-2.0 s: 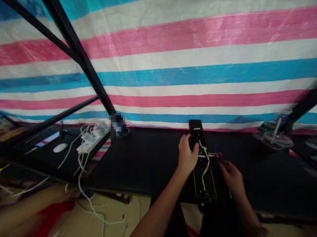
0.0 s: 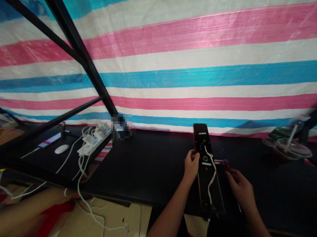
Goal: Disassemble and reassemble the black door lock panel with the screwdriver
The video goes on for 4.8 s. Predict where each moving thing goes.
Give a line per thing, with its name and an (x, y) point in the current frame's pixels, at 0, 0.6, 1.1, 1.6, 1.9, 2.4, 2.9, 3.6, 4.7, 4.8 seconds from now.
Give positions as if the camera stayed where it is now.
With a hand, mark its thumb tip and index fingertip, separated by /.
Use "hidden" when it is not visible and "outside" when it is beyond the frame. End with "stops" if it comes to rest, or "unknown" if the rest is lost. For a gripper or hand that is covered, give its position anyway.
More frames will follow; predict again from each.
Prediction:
screwdriver with purple and red handle: (227, 166) (227, 166) (227, 166) (227, 166) (227, 166) (227, 166) (227, 166) (228, 166) (244, 169) (246, 169)
right hand: (226, 173)/(226, 171) (226, 173)/(227, 171) (227, 173)/(227, 171) (227, 172)/(226, 171) (228, 172)/(227, 170) (228, 172)/(227, 171) (228, 172)/(227, 170) (228, 172)/(227, 171) (241, 172)/(240, 174) (243, 171)/(241, 174)

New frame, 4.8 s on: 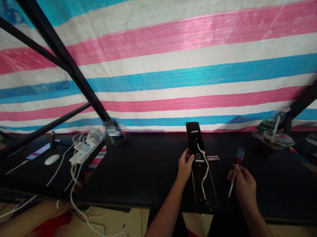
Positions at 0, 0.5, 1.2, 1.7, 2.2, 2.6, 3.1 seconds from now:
screwdriver with purple and red handle: (238, 163) (245, 164) (245, 165) (246, 165) (246, 165) (244, 164) hidden

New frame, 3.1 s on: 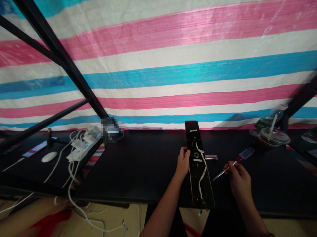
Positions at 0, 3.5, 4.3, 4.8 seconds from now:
screwdriver with purple and red handle: hidden (231, 199) (219, 170) (221, 170)
left hand: (189, 150)/(190, 151) (188, 153)/(189, 154) (192, 157)/(189, 152) (192, 157)/(189, 152)

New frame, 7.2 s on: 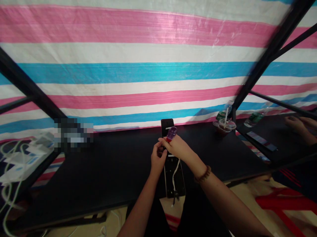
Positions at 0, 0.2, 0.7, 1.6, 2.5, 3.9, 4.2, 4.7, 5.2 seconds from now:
screwdriver with purple and red handle: (169, 138) (169, 138) (180, 138) (166, 138) (169, 135) (186, 140) (196, 129) (184, 105) (172, 101)
left hand: (167, 150)/(163, 142) (166, 150)/(164, 143) (164, 152)/(163, 146) (166, 155)/(163, 146) (166, 155)/(163, 146) (158, 157)/(157, 154) (151, 156)/(151, 154) (159, 160)/(157, 152) (169, 167)/(167, 155)
right hand: (159, 140)/(162, 147) (159, 140)/(161, 146) (167, 137)/(168, 145) (158, 142)/(160, 145) (161, 142)/(164, 147) (169, 145)/(167, 150) (178, 128)/(174, 133) (174, 111)/(175, 116) (169, 111)/(169, 112)

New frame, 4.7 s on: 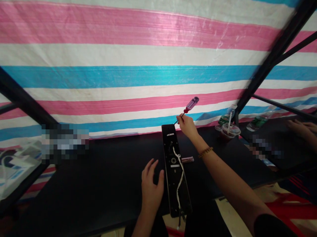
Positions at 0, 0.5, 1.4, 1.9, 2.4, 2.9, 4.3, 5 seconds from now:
screwdriver with purple and red handle: (186, 111) (173, 106) (176, 105) (178, 106) (179, 108) (175, 107) (181, 112) (180, 117)
left hand: (160, 171)/(158, 162) (171, 180)/(169, 166) stops
right hand: (176, 117)/(177, 122) (170, 117)/(171, 118) (173, 114)/(171, 115) (174, 112)/(172, 113) (175, 112)/(172, 112) (172, 114)/(170, 114) (178, 117)/(176, 117) (176, 121)/(174, 120)

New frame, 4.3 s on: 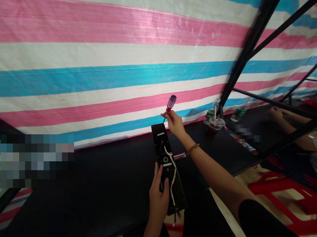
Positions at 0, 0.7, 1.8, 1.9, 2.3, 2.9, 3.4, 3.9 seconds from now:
screwdriver with purple and red handle: (168, 110) (168, 115) (173, 116) (173, 114) (169, 116) (176, 116) (172, 117) (172, 115)

